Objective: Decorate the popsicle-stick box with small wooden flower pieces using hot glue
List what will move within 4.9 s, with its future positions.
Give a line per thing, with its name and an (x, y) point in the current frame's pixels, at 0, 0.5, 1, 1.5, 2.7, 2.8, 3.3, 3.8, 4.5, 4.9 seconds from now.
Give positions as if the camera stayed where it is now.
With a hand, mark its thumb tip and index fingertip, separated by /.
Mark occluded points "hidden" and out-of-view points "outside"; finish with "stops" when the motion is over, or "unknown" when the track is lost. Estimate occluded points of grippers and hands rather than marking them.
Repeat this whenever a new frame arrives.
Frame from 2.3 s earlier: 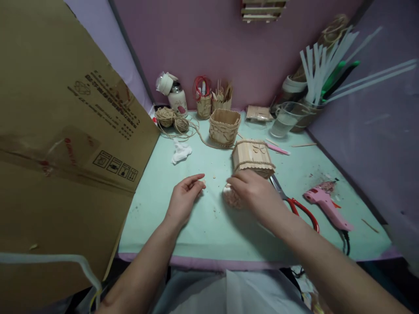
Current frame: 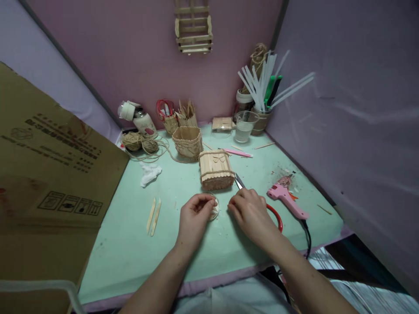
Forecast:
pink hot glue gun: (285, 198) (282, 191) (292, 188) (260, 218) (252, 219) (252, 219) (250, 220) (261, 210) (274, 199) (274, 199)
small wooden petal piece: (215, 203) (207, 199) (209, 201) (209, 203) (210, 204) (210, 204) (208, 203) (202, 199) (205, 200) (202, 198)
small wooden petal piece: (228, 209) (228, 209) (228, 209) (228, 209) (228, 209) (228, 209) (228, 209) (228, 209) (227, 210) (216, 196)
left hand: (216, 200)/(214, 200) (207, 196)/(205, 196) (209, 196)/(207, 198) (210, 199)/(211, 201) (211, 202)/(211, 202) (211, 202)/(211, 202) (209, 201)/(209, 201) (203, 198)/(202, 197) stops
right hand: (232, 202)/(231, 208) (273, 189)/(276, 187) (288, 198)/(286, 196) (261, 220)/(247, 231) (259, 219)/(248, 237) (258, 220)/(248, 237) (256, 221)/(250, 241) unknown

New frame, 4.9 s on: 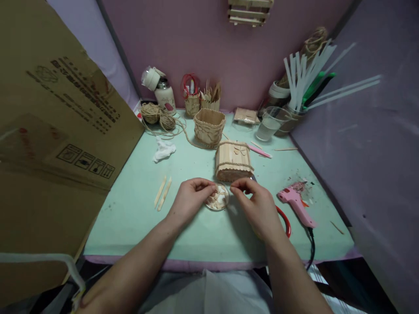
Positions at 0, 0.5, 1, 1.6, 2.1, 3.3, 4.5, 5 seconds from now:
small wooden petal piece: (230, 188) (213, 183) (211, 184) (212, 184) stops
left hand: (218, 187)/(216, 187) (210, 184)/(210, 184) (210, 184)/(210, 184) (212, 184)/(210, 184) (212, 185)/(211, 184) (214, 185)/(212, 190) (215, 187)/(213, 190) (215, 189)/(213, 192)
right hand: (233, 188)/(230, 190) (215, 182)/(212, 184) (214, 183)/(212, 185) (214, 183)/(213, 184) (212, 184)/(213, 185) (215, 183)/(215, 189) (214, 185)/(217, 192) (214, 186)/(217, 193)

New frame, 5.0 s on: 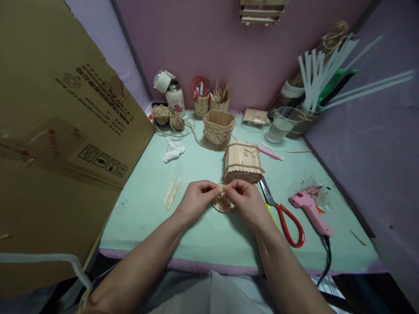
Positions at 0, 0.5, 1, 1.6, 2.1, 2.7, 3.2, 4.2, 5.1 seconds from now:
small wooden petal piece: (220, 188) (220, 188) (220, 187) (219, 189) (220, 187) (220, 188) (222, 188) (224, 186) (235, 190)
small wooden petal piece: (222, 188) (222, 188) (222, 187) (221, 189) (222, 187) (222, 188) (224, 190) (226, 187) (238, 191)
left hand: (225, 190)/(222, 192) (224, 189)/(222, 192) (222, 190)/(221, 193) (218, 186)/(216, 190) (222, 188)/(218, 191) (222, 183)/(220, 191) (222, 183)/(220, 192) (224, 185)/(222, 187) (237, 192)/(234, 196)
right hand: (223, 187)/(227, 194) (223, 188)/(227, 194) (224, 187)/(226, 193) (222, 187)/(222, 193) (222, 186)/(222, 193) (223, 186)/(225, 194) (225, 186)/(228, 194) (237, 188)/(234, 194) (244, 190)/(242, 192)

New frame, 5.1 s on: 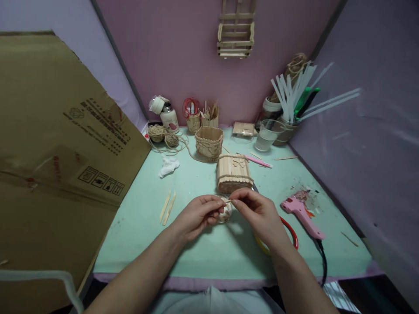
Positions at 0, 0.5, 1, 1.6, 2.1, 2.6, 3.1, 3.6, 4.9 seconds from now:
pink hot glue gun: (301, 214) (301, 214) (301, 214) (302, 208) (303, 208) (298, 222) (264, 221) (264, 221) (321, 204)
small wooden petal piece: (225, 201) (231, 193) (226, 198) (215, 192) (212, 194) (213, 195) (213, 197) (214, 197) (216, 193)
small wooden petal piece: (228, 201) (233, 194) (228, 199) (216, 193) (214, 195) (215, 196) (215, 198) (215, 198) (217, 194)
left hand: (227, 202)/(225, 206) (213, 186)/(207, 192) (227, 202)/(220, 192) (216, 194)/(211, 187) (214, 195)/(212, 191) (215, 197)/(214, 194) (214, 200)/(214, 191) (214, 200)/(214, 190) (218, 195)/(215, 186)
right hand: (233, 199)/(231, 201) (234, 191)/(235, 192) (230, 196)/(232, 194) (287, 205)/(293, 198) (301, 209)/(305, 208) (301, 238)/(278, 229) (270, 230)/(254, 226) (270, 230)/(254, 227) (314, 214)/(308, 201)

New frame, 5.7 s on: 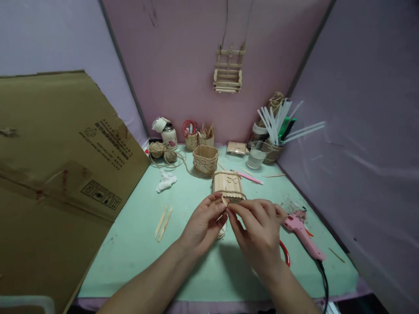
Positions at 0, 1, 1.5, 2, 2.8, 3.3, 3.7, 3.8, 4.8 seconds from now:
small wooden petal piece: (224, 202) (226, 179) (224, 180) (224, 180) (224, 179) (220, 179) stops
small wooden petal piece: (226, 203) (228, 179) (225, 181) stops
left hand: (226, 203)/(221, 194) (211, 175)/(211, 170) (216, 181)/(218, 175) (213, 182)/(220, 177) (214, 182)/(221, 178) (217, 182)/(220, 174) (220, 184)/(222, 179) stops
right hand: (230, 208)/(228, 208) (229, 175)/(229, 178) (225, 178)/(226, 180) (223, 179)/(225, 180) (224, 176)/(227, 178) (246, 180)/(245, 182) (244, 184)/(243, 184) (247, 184)/(245, 184) (252, 187)/(250, 187)

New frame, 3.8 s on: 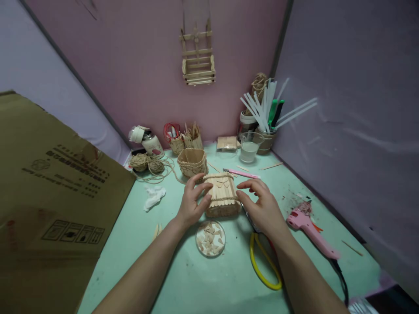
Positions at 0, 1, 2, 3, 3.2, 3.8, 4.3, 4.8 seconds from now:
popsicle-stick box with scalloped edge: (221, 195) (221, 195) (221, 195) (221, 195) (221, 195) (218, 194) (208, 191) (207, 190)
small wooden petal piece: (211, 185) (211, 185) (211, 185) (211, 185) (211, 185) (207, 187) (192, 187) (190, 184)
small wooden petal piece: (213, 185) (213, 185) (213, 185) (213, 185) (213, 185) (209, 186) (193, 187) (191, 184)
left hand: (209, 194)/(212, 186) (210, 194)/(212, 184) (206, 192)/(204, 177) (178, 206)/(175, 187) (185, 207)/(185, 197) (210, 198)/(210, 189) (204, 206)/(200, 185) (197, 201)/(200, 186)
right hand: (239, 190)/(238, 189) (245, 192)/(243, 191) (246, 192)/(244, 191) (242, 223)/(242, 221) (240, 219)/(242, 209) (228, 198)/(227, 188) (219, 209)/(221, 191) (224, 209)/(226, 195)

